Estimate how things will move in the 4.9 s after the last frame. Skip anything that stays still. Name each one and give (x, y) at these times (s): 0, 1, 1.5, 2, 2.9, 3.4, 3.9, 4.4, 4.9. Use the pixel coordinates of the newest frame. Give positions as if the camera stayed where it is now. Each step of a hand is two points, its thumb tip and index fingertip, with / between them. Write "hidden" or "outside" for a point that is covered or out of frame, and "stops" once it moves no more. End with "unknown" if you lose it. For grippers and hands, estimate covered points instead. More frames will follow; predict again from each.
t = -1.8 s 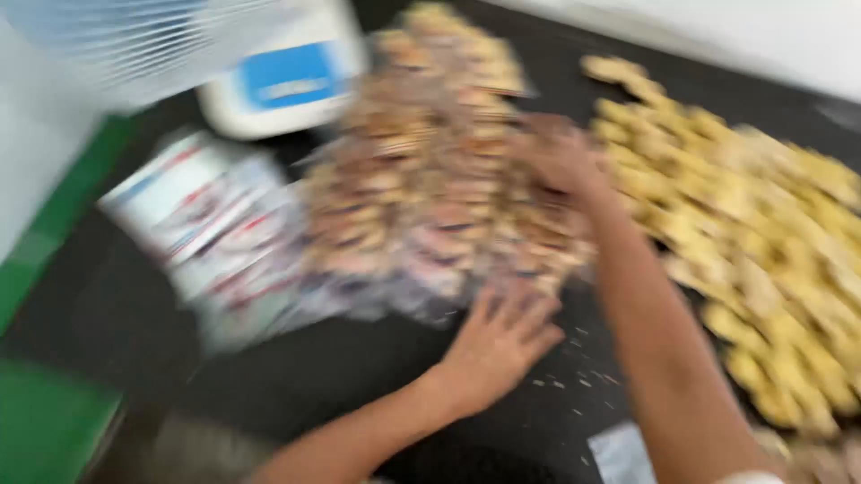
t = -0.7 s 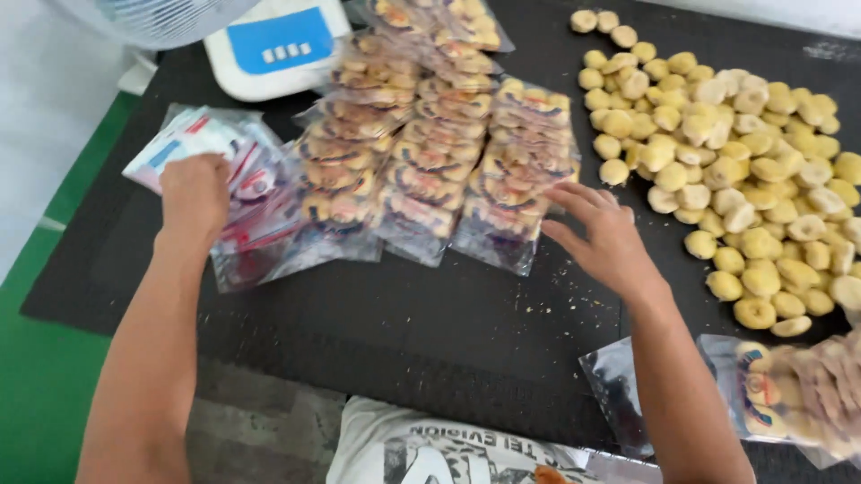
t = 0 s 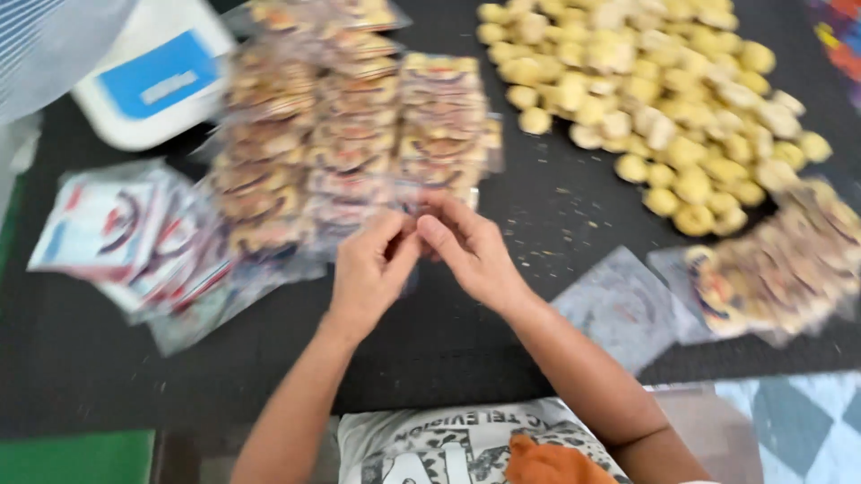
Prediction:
clear printed plastic bag: (397, 222) (536, 301) (551, 307) (560, 297) (576, 222) (544, 183) (533, 219) (532, 205) (531, 206)
left hand: (424, 234)/(419, 241) (554, 259)/(526, 276) (570, 264)/(548, 271) (557, 254)/(557, 252) (550, 222)/(524, 229) (521, 176)/(518, 179) (536, 258)/(549, 231) (551, 251)/(558, 216) (566, 254)/(577, 222)
right hand: (425, 223)/(416, 199) (559, 255)/(558, 256) (556, 239)/(553, 257) (559, 254)/(562, 249) (567, 250)/(622, 230) (547, 214)/(549, 203) (571, 136)/(585, 102) (565, 288)/(582, 236) (575, 254)/(568, 243)

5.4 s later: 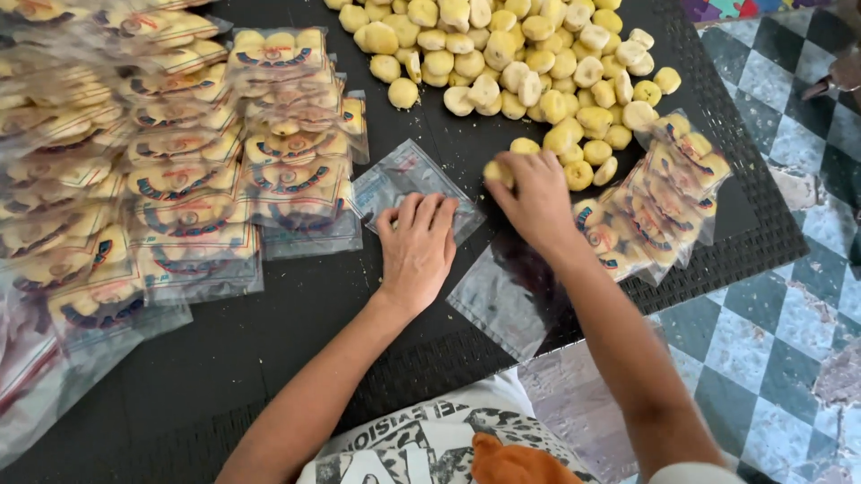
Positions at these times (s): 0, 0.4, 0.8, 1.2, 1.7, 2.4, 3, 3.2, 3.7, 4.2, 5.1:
clear printed plastic bag: (414, 196) (412, 196) (413, 191) (425, 207) (424, 201) (415, 214) (423, 208) (434, 204) (423, 209) (416, 220) (419, 210)
round yellow biscuit: hidden hidden hidden hidden (398, 203) (374, 205) (380, 204) (390, 207) (387, 208) (381, 203) (381, 203)
round yellow biscuit: hidden hidden hidden hidden (426, 203) (401, 189) stops
round yellow biscuit: (499, 172) (474, 225) (462, 194) (472, 222) (465, 204) (428, 178) (438, 178) (445, 171) (439, 179) stops
round yellow biscuit: (402, 93) (402, 93) (402, 93) (402, 93) (402, 93) (402, 93) (466, 159) (479, 258) hidden hidden hidden
round yellow biscuit: hidden hidden hidden hidden hidden hidden hidden hidden hidden (494, 124) (442, 233)
left hand: (448, 224)/(454, 204) (454, 229)/(462, 204) (445, 229)/(465, 199) (455, 251)/(470, 224) (418, 244)/(430, 224) (426, 253)/(440, 220) (439, 247)/(449, 223) (458, 236)/(462, 211) (452, 252)/(452, 217) (443, 245)/(445, 223) (445, 237)/(445, 208)
right hand: (489, 181)/(497, 159) (466, 246)/(482, 212) (461, 211)/(467, 209) (469, 253)/(465, 244) (475, 249)/(466, 228) (449, 183)/(445, 155) (463, 164)/(456, 149) (482, 268)/(479, 258) (532, 140)/(519, 126) (490, 124)/(496, 106) (495, 223)/(487, 214)

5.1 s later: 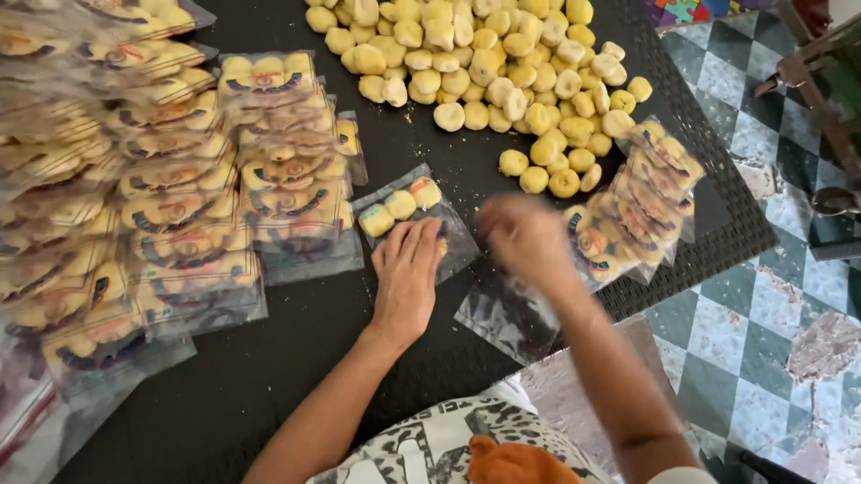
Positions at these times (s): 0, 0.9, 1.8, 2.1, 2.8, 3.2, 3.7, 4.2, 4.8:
clear printed plastic bag: (414, 225) (408, 216) (402, 213) (406, 216) (402, 214) (380, 102) (259, 72) (257, 56) (257, 56)
clear printed plastic bag: hidden hidden hidden hidden hidden outside outside outside (282, 289)
round yellow biscuit: (375, 219) (375, 219) (370, 198) (371, 195) (372, 203) hidden hidden hidden hidden
round yellow biscuit: (400, 204) (400, 204) (396, 189) (400, 187) (400, 193) hidden hidden hidden hidden
round yellow biscuit: (439, 246) hidden hidden (410, 217) hidden hidden hidden hidden hidden
round yellow biscuit: (534, 179) (465, 254) (442, 226) (443, 221) hidden hidden hidden hidden hidden
left hand: (441, 250)/(440, 222) (443, 251)/(444, 222) (425, 241)/(428, 220) (401, 251)/(405, 240) (398, 244)/(398, 245) outside outside outside (333, 297)/(313, 305)
right hand: (488, 232)/(480, 224) (449, 275)/(475, 250) (447, 246)/(450, 245) (456, 246)/(449, 238) (406, 253)/(413, 244) (387, 40)/(378, 56) (272, 83)/(256, 71) (350, 161)/(355, 158) (324, 277)/(324, 281)

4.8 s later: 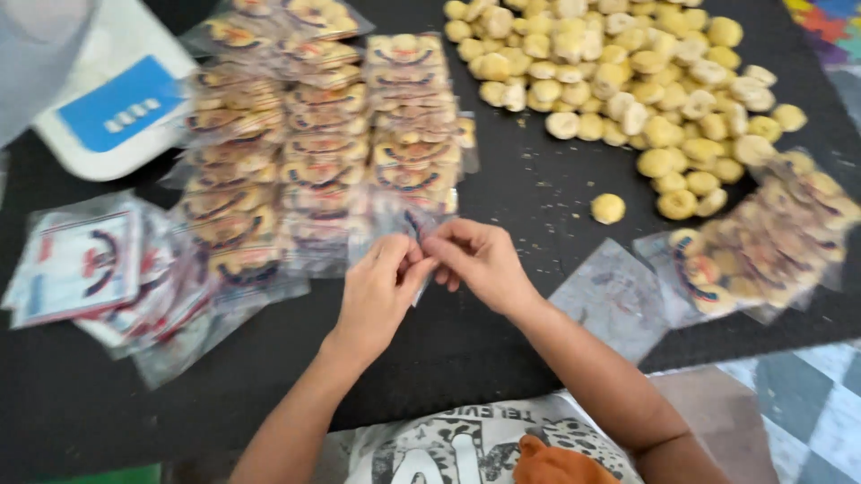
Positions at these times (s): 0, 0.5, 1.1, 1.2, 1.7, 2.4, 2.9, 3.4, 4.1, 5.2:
clear printed plastic bag: (401, 239) (519, 208) (512, 218) (513, 221) (507, 215) (514, 219) (518, 217) (509, 214) (512, 214) (515, 236)
round yellow biscuit: (607, 208) (607, 208) (607, 208) (607, 208) (607, 208) (609, 206) (538, 260) hidden hidden (505, 209)
round yellow biscuit: hidden hidden hidden hidden (550, 249) hidden hidden hidden hidden (481, 217)
round yellow biscuit: hidden hidden hidden hidden (588, 185) (588, 185) (588, 185) (579, 269) (540, 239) (534, 209)
left hand: (435, 261)/(417, 264) (534, 246)/(536, 237) (518, 271)/(528, 239) (518, 267)/(529, 240) (527, 252)/(525, 233) (524, 253)/(535, 229) (546, 255)/(542, 229) (544, 254)/(545, 227) (537, 262)/(548, 236) (489, 269)/(503, 235)
right hand: (430, 243)/(428, 248) (538, 68)/(562, 17) (530, 168)/(542, 147) (537, 167)/(545, 142) (544, 257)/(550, 244) (595, 213)/(611, 189) (601, 228)/(589, 217) (576, 272)/(594, 251) (544, 252)/(552, 249) (546, 280)/(539, 232)

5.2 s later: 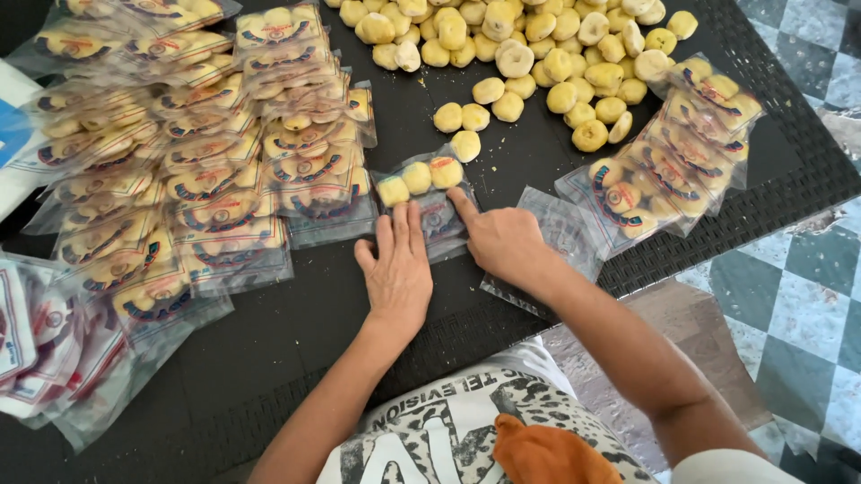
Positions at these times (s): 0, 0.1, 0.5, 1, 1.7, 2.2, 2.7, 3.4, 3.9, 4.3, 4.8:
clear printed plastic bag: (425, 204) (423, 204) (433, 201) (420, 192) (415, 189) (419, 189) (411, 186) (410, 190) (407, 191) (393, 197) (355, 92)
round yellow biscuit: (417, 177) (410, 180) (410, 185) (401, 182) (403, 180) (403, 180) (406, 173) (411, 167) (408, 165) (402, 164) hidden
round yellow biscuit: (393, 191) (386, 196) (393, 206) (387, 206) (386, 201) (386, 201) (383, 189) (385, 178) (381, 176) (375, 177) hidden
round yellow biscuit: (445, 171) (437, 172) (433, 169) (422, 163) (426, 164) (426, 164) (432, 162) (439, 161) (436, 158) (428, 158) hidden
round yellow biscuit: (464, 145) (464, 145) (484, 155) (448, 219) hidden hidden hidden hidden (394, 203) hidden hidden
round yellow biscuit: (448, 117) (448, 117) (448, 117) (448, 117) (481, 233) hidden hidden hidden (422, 196) hidden hidden
round yellow biscuit: (474, 117) (474, 117) (474, 117) (474, 117) (510, 230) (474, 215) (456, 209) (450, 199) (445, 192) hidden hidden
left hand: (410, 243)/(415, 205) (419, 244)/(424, 209) (452, 228)/(459, 197) (452, 220)/(451, 186) (454, 216)/(450, 184) (466, 229)/(467, 199) (447, 234)/(438, 196) (412, 218)/(410, 207) (416, 227)/(417, 219) (423, 218)/(424, 220) (23, 261)/(35, 257)
right hand: (474, 241)/(459, 193) (474, 240)/(459, 192) (476, 171)/(470, 138) (499, 146)/(485, 145) (503, 245)/(503, 223) (475, 224)/(488, 187) (451, 231)/(451, 196) (431, 225)/(440, 193) (452, 209)/(457, 208) (413, 266)/(417, 219) (384, 6)/(383, 18)

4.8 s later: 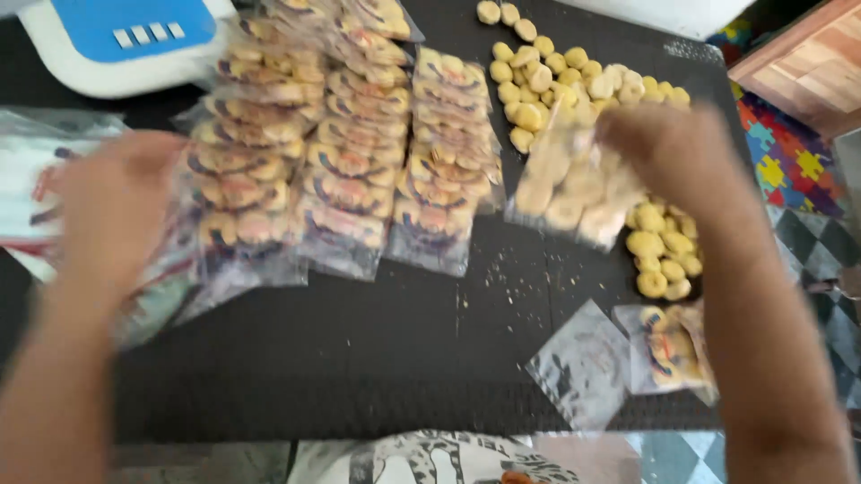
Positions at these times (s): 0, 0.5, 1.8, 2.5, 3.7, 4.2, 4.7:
clear printed plastic bag: (576, 181) (451, 58) (462, 53) (462, 53) (462, 53) (462, 53) hidden
clear printed plastic bag: hidden (58, 168) (490, 313) (529, 309) (539, 279) (525, 257) (532, 254)
left hand: (184, 153)/(188, 153) (93, 181)/(72, 202) (509, 289)/(499, 300) (529, 347)/(496, 353) (537, 274)/(522, 276) (527, 296)/(543, 286) (529, 290)/(543, 265)
right hand: (603, 128)/(590, 132) (443, 77)/(448, 61) (510, 302)/(508, 289) (546, 332)/(559, 284) (556, 278)/(553, 285) (502, 119)/(519, 78) (588, 203)/(587, 201)

